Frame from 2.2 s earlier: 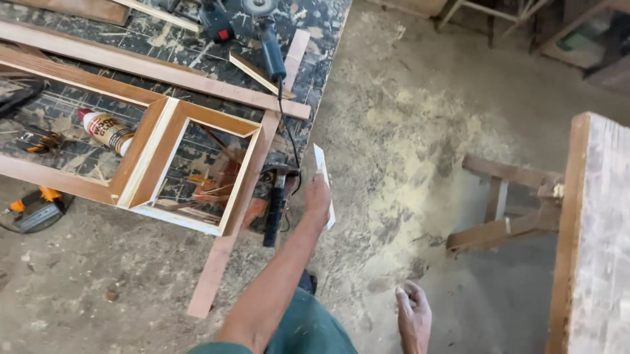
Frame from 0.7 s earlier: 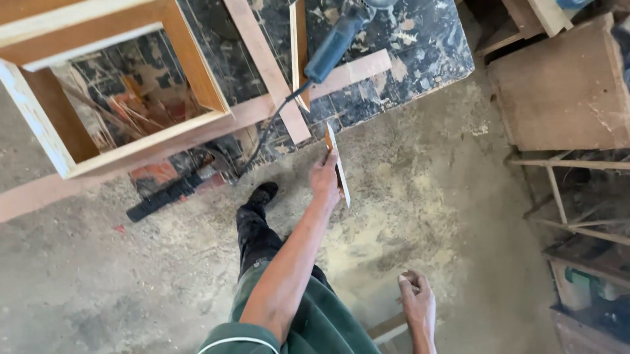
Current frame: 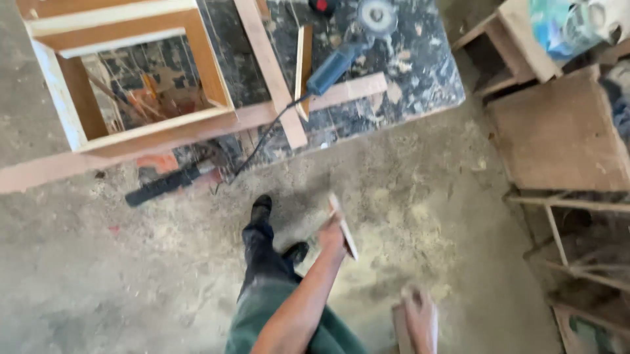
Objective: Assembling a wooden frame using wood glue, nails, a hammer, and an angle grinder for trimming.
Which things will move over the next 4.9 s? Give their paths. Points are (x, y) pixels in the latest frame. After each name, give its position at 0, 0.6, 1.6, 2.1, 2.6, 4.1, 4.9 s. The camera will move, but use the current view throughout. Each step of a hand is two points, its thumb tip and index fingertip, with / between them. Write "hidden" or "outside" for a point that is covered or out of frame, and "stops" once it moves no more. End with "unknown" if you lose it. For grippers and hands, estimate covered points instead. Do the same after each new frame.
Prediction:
short mitered wooden trim piece: (344, 226) (273, 16) (387, 71) (402, 73) (408, 67) (390, 75) (404, 84)
blue angle grinder: (346, 54) (346, 54) (424, 182) (469, 197) (475, 164) (433, 163) (430, 160)
left hand: (338, 207)/(338, 208) (266, 52)/(255, 7) (386, 87)/(402, 76) (398, 86)/(412, 86) (398, 209)/(383, 161) (395, 71)/(354, 47) (391, 92)/(412, 76)
right hand: (403, 287)/(409, 281) (326, 41)/(329, 48) (406, 234)/(396, 216) (442, 236)/(415, 212) (439, 200)/(417, 184) (389, 173)/(388, 174) (386, 171)/(385, 173)

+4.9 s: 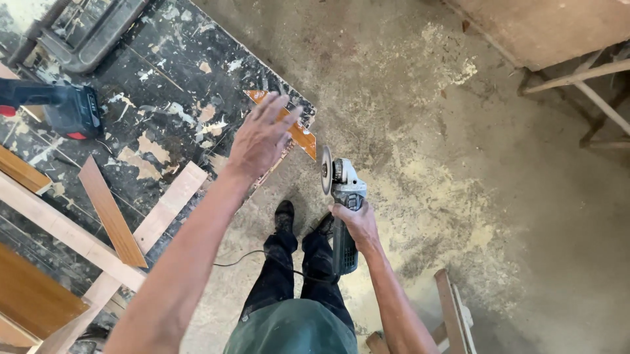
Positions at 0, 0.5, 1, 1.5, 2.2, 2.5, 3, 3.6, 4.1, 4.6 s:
blue angle grinder: (345, 209) (343, 204) (343, 200) (344, 196) (343, 192) (344, 195) (343, 190) stops
left hand: (286, 128)/(292, 101) (294, 136)/(308, 115) (292, 135)/(307, 115) (291, 136)/(306, 116) (298, 142)/(306, 116) (297, 141)/(306, 116) (296, 140)/(307, 117) (297, 142)/(307, 117) (290, 138)/(306, 115) (297, 138)/(306, 113)
right hand: (332, 208)/(337, 204) (330, 204)/(336, 199) (330, 200)/(334, 195) (330, 196)/(336, 192) (329, 193)/(334, 190) (330, 195)/(336, 191) (329, 190)/(334, 187) stops

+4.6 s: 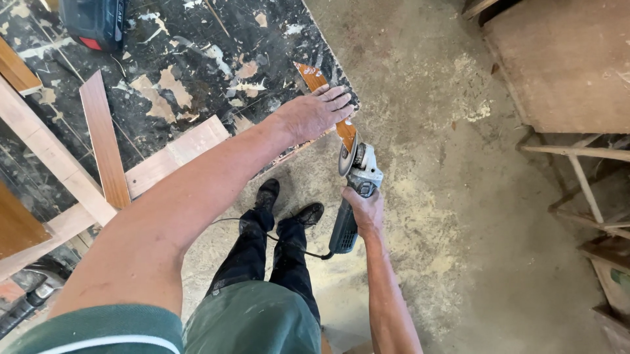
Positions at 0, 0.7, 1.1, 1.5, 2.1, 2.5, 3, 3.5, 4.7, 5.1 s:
short mitered wooden trim piece: (328, 103) (327, 102) (327, 103) (331, 106) (293, 136) outside outside outside outside outside
blue angle grinder: (357, 194) (359, 191) (358, 192) (359, 206) (379, 240) (310, 117) (260, 53) (319, 65) hidden hidden
left hand: (332, 129)/(351, 108) (330, 128)/(351, 107) (329, 125)/(350, 107) (331, 122)/(353, 107) (280, 150)/(283, 115) outside outside outside outside outside
right hand: (344, 189)/(348, 189) (345, 187)/(350, 184) (345, 187)/(349, 184) (345, 199)/(347, 199) (410, 218)/(366, 208) (351, 93)/(312, 91) (295, 85)/(280, 62) (317, 62)/(343, 67) unknown

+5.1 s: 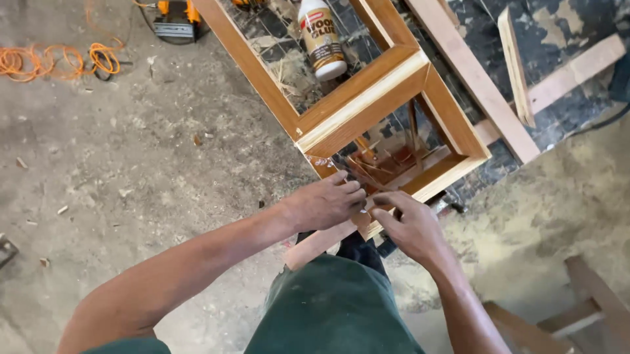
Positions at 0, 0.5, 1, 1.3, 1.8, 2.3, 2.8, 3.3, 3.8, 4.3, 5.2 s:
left hand: (340, 214)/(355, 204) (342, 215)/(364, 190) (303, 168)/(299, 166) (305, 166)/(302, 163) (316, 188)/(316, 154) (303, 187)/(325, 158) (304, 193)/(323, 157) (308, 186)/(324, 155) (306, 164)/(294, 151) (310, 163)/(297, 146) (315, 158)/(298, 144)
right hand: (379, 209)/(378, 196) (362, 209)/(361, 204) (358, 212)/(356, 200) (358, 213)/(357, 199) (359, 209)/(357, 195) (359, 208)/(356, 196) (359, 207)/(357, 196) (355, 185)/(356, 181) (324, 164)/(326, 169) (323, 164)/(323, 169) (331, 161)/(328, 168)

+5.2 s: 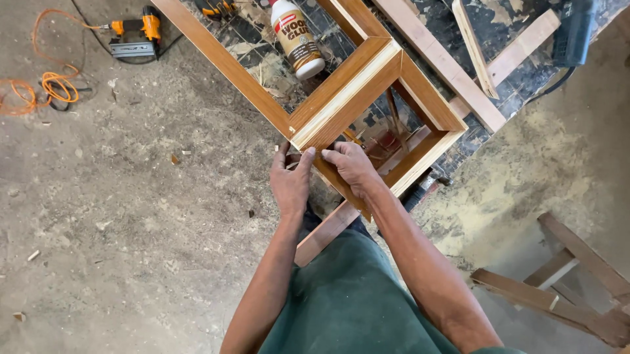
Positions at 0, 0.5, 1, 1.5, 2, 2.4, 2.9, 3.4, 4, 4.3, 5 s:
short mitered wooden trim piece: (337, 182) (339, 183) (340, 184) (340, 180) (339, 179) (338, 177) (337, 169) (340, 168) (339, 168) (336, 174) (328, 179)
left hand: (311, 150)/(290, 140) (311, 150)/(292, 140) (314, 151)/(292, 141) (312, 150)/(292, 138) (314, 148)/(297, 139) (312, 150)/(292, 137) (317, 152)/(297, 136) (317, 149)/(299, 136) (307, 151)/(286, 139) (316, 151)/(287, 139) (331, 166)/(308, 159)
right hand: (324, 151)/(322, 159) (325, 152)/(323, 159) (326, 154)/(323, 161) (327, 151)/(322, 146) (327, 151)/(323, 142) (330, 153)/(329, 143) (329, 149)/(339, 146) (329, 145)/(338, 145) (361, 139)/(358, 136) (410, 156)/(401, 143) (314, 148)/(307, 147)

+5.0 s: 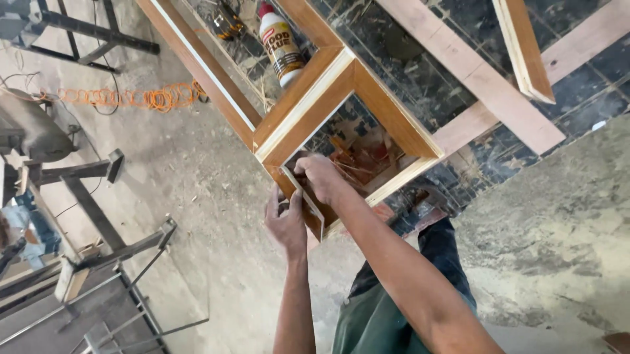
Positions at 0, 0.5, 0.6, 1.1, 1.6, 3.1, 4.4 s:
short mitered wooden trim piece: (302, 202) (298, 199) (297, 198) (297, 196) (299, 197) (295, 194) (286, 204)
left hand: (298, 191)/(276, 180) (298, 188)/(272, 181) (297, 188)/(272, 179) (295, 188)/(272, 183) (295, 190)/(272, 183) (240, 164)/(254, 160) (319, 250)/(308, 237)
right hand: (296, 167)/(291, 165) (298, 164)/(293, 160) (295, 165)/(290, 162) (281, 177)/(285, 176) (281, 177)/(287, 177) (273, 171)/(279, 171) (416, 194)/(426, 205)

